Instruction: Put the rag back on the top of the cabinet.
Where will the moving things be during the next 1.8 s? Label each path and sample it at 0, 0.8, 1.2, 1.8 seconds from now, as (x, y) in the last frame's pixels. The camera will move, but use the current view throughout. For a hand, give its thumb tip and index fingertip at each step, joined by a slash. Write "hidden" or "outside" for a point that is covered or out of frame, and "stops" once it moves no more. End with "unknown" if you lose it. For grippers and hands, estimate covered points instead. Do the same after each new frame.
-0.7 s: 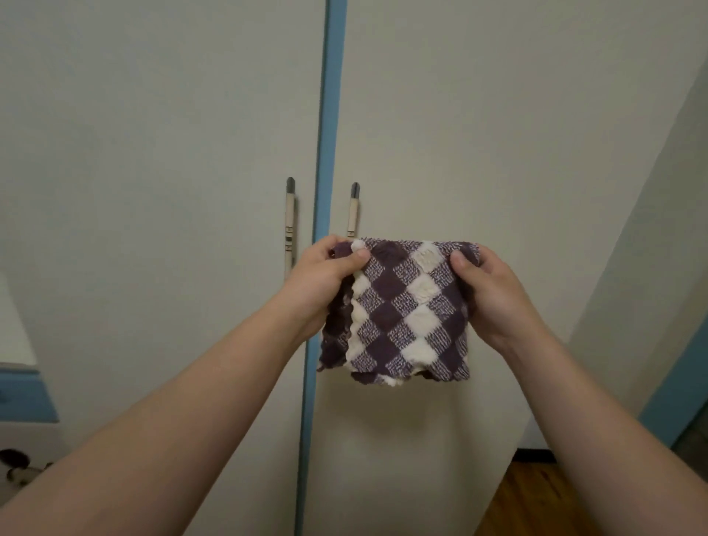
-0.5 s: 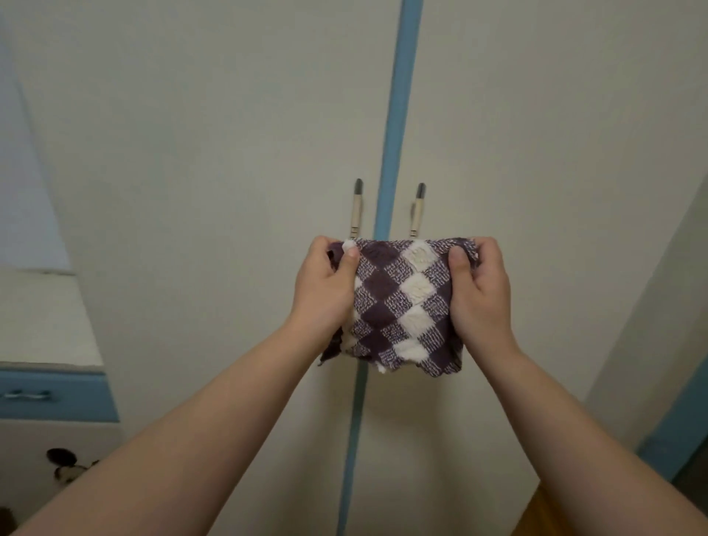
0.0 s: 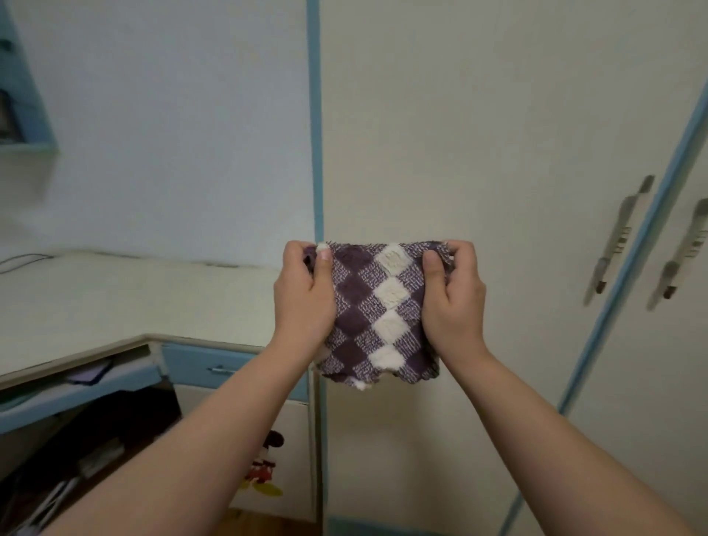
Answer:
purple and white checkered rag: (376, 311) (228, 267) (237, 275) (258, 305)
left hand: (323, 244)/(321, 252) (200, 227)/(201, 232) (220, 245)/(220, 252) (247, 283)/(244, 290)
right hand: (430, 252)/(433, 252) (257, 232)/(262, 235) (265, 252)/(265, 255) (281, 283)/(282, 289)

